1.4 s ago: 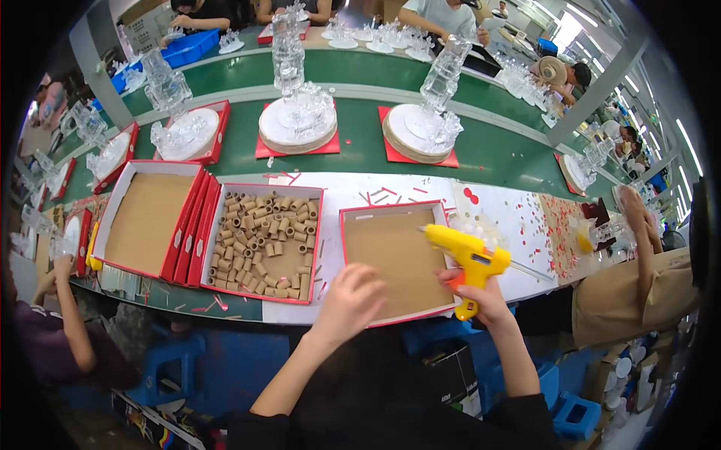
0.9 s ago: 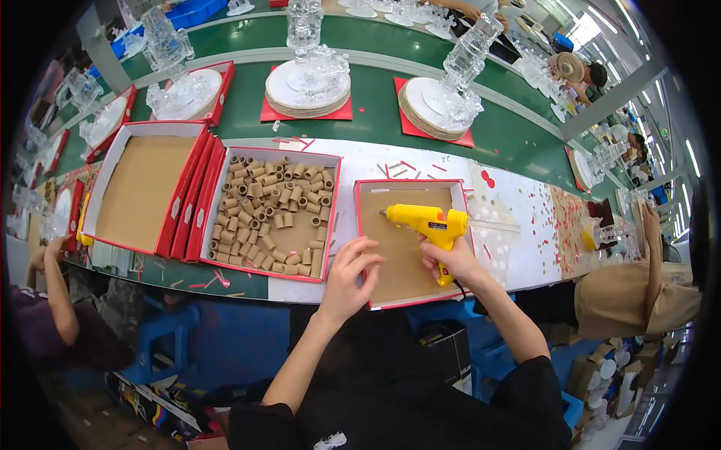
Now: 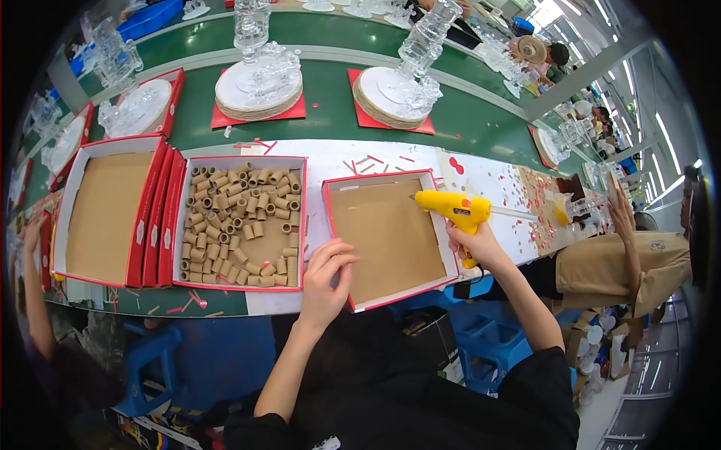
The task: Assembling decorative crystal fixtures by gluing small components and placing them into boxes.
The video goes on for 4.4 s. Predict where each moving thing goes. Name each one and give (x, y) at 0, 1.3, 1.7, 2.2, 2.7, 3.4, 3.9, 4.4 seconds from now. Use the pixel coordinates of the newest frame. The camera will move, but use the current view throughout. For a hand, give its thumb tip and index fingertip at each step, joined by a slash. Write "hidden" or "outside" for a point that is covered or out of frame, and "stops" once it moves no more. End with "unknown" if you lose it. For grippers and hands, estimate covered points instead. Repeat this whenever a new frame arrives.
yellow hot glue gun: (462, 213) (445, 275) (434, 284) (482, 274) (480, 270) (496, 207) stops
red cardboard box tray: (389, 238) (388, 236) (391, 236) (388, 238) (379, 234) (360, 237) stops
crystal fixture on white and red base: (258, 67) (258, 67) (258, 67) (258, 67) (258, 67) (258, 67) (256, 40) (386, 206)
left hand: (347, 265)/(352, 261) (344, 262)/(350, 254) (346, 263)/(352, 257) (345, 262)/(351, 257) (341, 259)/(350, 254) (202, 47)/(168, 48) (180, 18)/(183, 19) (356, 213)/(335, 177)
right hand: (448, 230)/(450, 228) (440, 300)/(433, 286) (428, 309)/(428, 303) (471, 297)/(468, 288) (473, 294)/(475, 289) (495, 238)/(491, 242) stops

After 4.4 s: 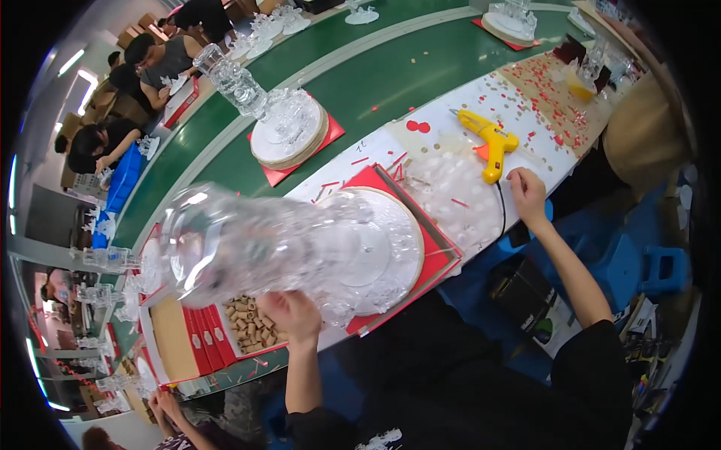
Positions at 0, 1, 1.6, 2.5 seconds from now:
crystal fixture on white and red base: (321, 250) (384, 221) (375, 222) (375, 222)
left hand: (276, 286)/(264, 257) (356, 229)/(362, 215) (341, 287)/(335, 267) (278, 300)/(276, 287)
right hand: (515, 175)/(513, 179) (381, 204)/(363, 193) (438, 212)/(431, 196) (485, 146)/(499, 148)

